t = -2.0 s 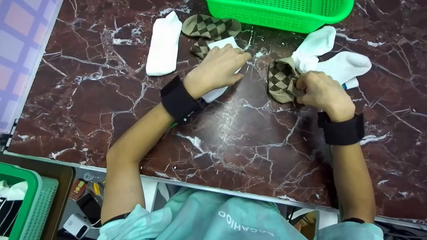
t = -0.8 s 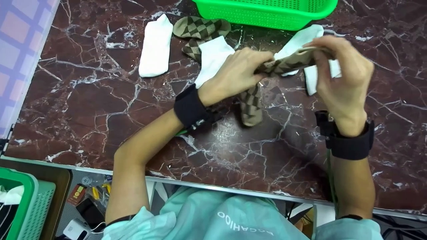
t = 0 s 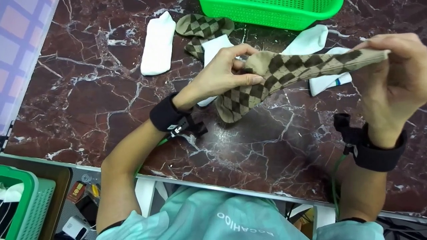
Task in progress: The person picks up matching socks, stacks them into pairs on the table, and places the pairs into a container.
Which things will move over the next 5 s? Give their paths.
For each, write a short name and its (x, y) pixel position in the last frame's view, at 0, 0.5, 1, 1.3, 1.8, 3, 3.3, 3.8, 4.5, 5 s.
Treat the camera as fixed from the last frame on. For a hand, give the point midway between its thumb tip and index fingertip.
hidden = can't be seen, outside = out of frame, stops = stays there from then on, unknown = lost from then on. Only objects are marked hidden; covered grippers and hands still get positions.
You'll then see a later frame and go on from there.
brown argyle sock: (284, 71) (298, 75) (287, 79) (275, 95) (260, 118) (244, 114) (243, 113) (248, 116) stops
left hand: (259, 69) (255, 85) (239, 101) (226, 106) (223, 109) (203, 98) (206, 89) (188, 45) (186, 28) (195, 1)
right hand: (374, 47) (377, 35) (362, 42) (353, 65) (322, 103) (298, 113) (300, 111) (305, 105) (304, 105) (294, 100)

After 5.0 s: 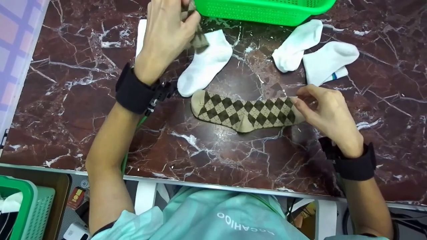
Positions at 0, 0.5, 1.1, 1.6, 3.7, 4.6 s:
brown argyle sock: (196, 30) (230, 55) (255, 82) (262, 102) (306, 82) (253, 112)
left hand: outside (233, 7) (279, 51) (292, 45) (226, 90) (203, 98)
right hand: (292, 96) (287, 87) (283, 76) (281, 74) (415, 51) (300, 107)

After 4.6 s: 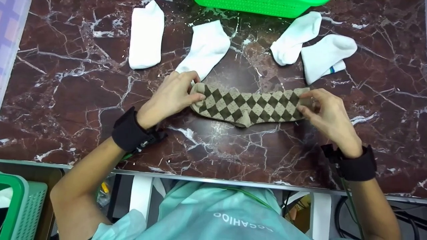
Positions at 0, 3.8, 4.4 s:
brown argyle sock: (250, 106) outside outside
plain white ankle sock: (296, 38) (296, 38) (299, 30)
left hand: (200, 91) outside (234, 47)
right hand: (297, 101) outside (279, 51)

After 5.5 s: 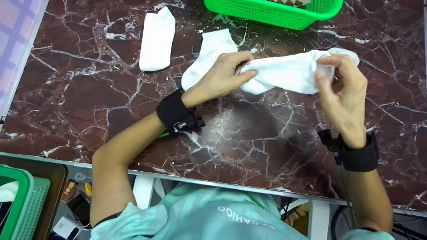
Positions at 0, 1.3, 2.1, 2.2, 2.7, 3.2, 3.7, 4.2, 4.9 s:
plain white ankle sock: (286, 72) (262, 89) (258, 100) (257, 106) stops
plain white ankle sock: (157, 40) (157, 40) (157, 40) (157, 40) (157, 40) (157, 40) (157, 40) (169, 39) (250, 76)
left hand: (252, 70) (226, 76) (226, 92) (228, 92) (229, 95) (197, 55) (152, 42) (157, 42) (232, 69)

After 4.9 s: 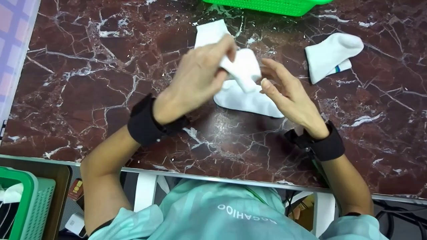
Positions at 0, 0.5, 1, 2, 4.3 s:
plain white ankle sock: (243, 68) (254, 77) (259, 91) (255, 98) hidden
left hand: (225, 61) (237, 67) (234, 76) (227, 87) unknown
right hand: (258, 70) (269, 76) (289, 91) (280, 94) unknown

